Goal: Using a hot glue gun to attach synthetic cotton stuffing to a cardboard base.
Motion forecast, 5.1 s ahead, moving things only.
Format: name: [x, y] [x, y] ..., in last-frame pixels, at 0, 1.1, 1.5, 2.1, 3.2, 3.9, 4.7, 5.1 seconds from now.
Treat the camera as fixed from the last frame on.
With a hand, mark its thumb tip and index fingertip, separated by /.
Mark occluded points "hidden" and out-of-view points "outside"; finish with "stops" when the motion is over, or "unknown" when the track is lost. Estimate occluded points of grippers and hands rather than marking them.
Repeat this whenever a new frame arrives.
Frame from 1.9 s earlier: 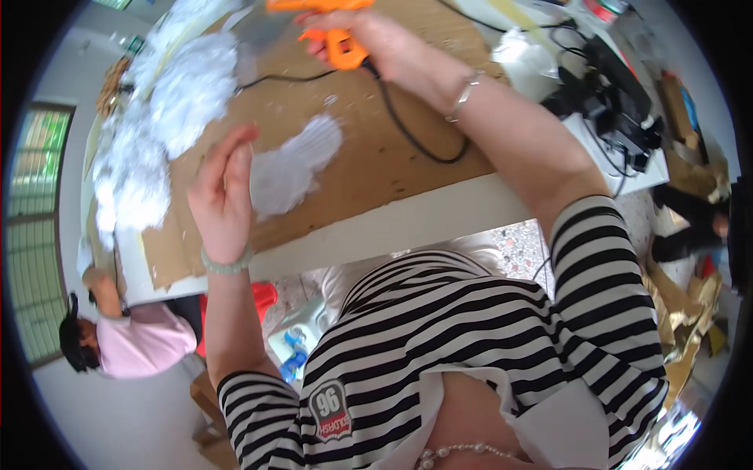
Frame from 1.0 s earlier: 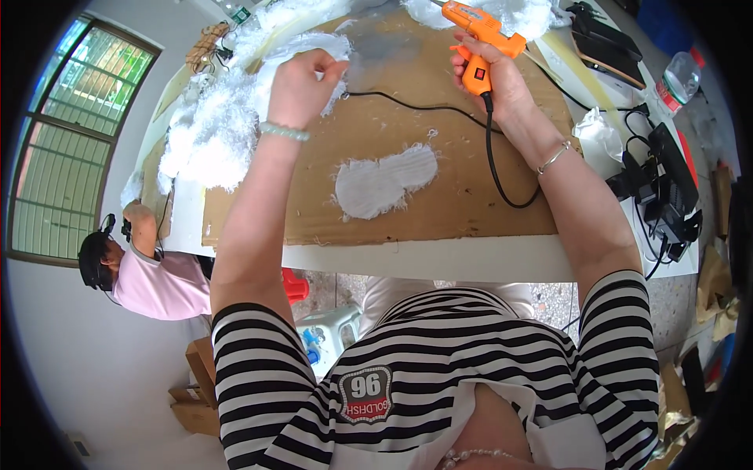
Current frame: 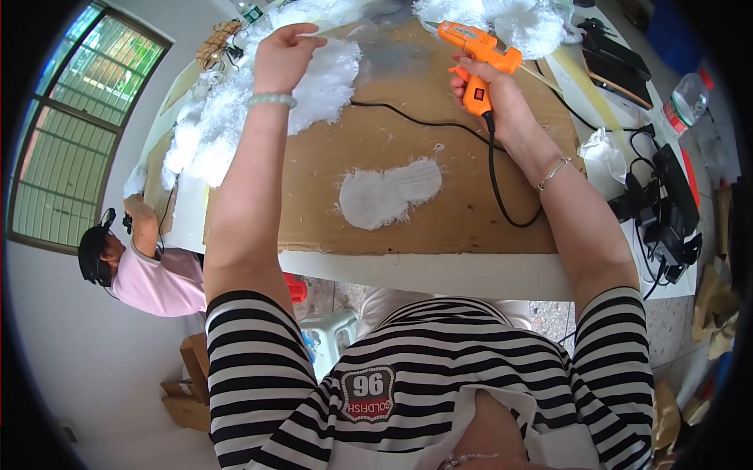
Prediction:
orange hot glue gun: [481, 55] [466, 107] [473, 110] [471, 106] [455, 111] [423, 140] [426, 154] [425, 156]
left hand: [312, 39]/[314, 32] [351, 215]/[365, 201] [356, 218]/[369, 203] [358, 222]/[369, 204] [361, 229]/[372, 210] [366, 228]/[378, 208] [361, 231]/[362, 218] [384, 231]/[391, 218]
right hand: [465, 57]/[454, 56] [451, 59]/[444, 62] [451, 61]/[445, 64] [449, 60]/[443, 60] [444, 62]/[437, 62] [388, 117]/[378, 111] [387, 130]/[384, 127] [388, 131]/[385, 128]

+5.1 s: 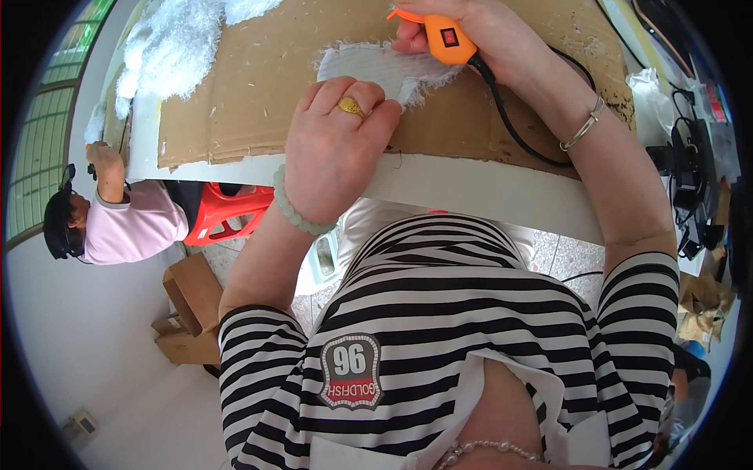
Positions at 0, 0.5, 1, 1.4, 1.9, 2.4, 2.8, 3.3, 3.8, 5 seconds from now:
orange hot glue gun: [445, 32] [446, 33] outside outside outside outside outside [460, 8] [493, 36] [484, 42]
left hand: [379, 125]/[390, 109] [355, 124]/[358, 101] [380, 150]/[371, 114] [384, 140]/[375, 97] [384, 142]/[385, 105] [382, 142]/[384, 111] [385, 143]/[384, 112] [390, 147]/[386, 113] stops
right hand: outside outside outside outside outside outside outside [460, 49]/[452, 45] [494, 80]/[489, 72] [486, 86]/[488, 76]

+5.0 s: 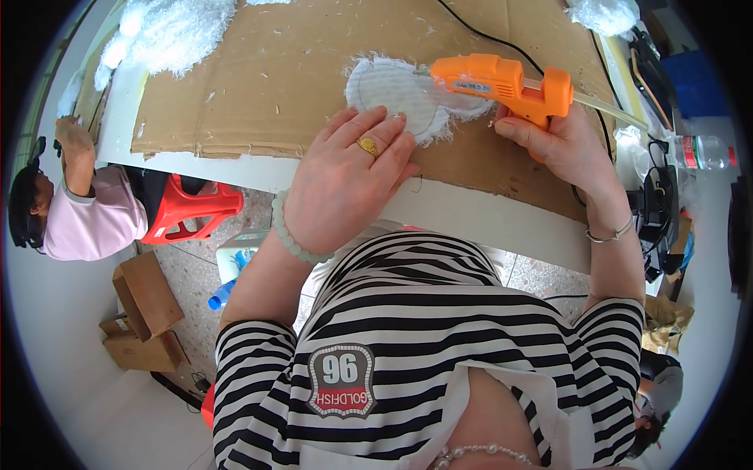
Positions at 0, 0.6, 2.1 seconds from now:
orange hot glue gun: [508, 86] [505, 84] [452, 63]
right hand: [502, 126]/[504, 117] [500, 124]/[508, 112] [461, 101]/[472, 79]

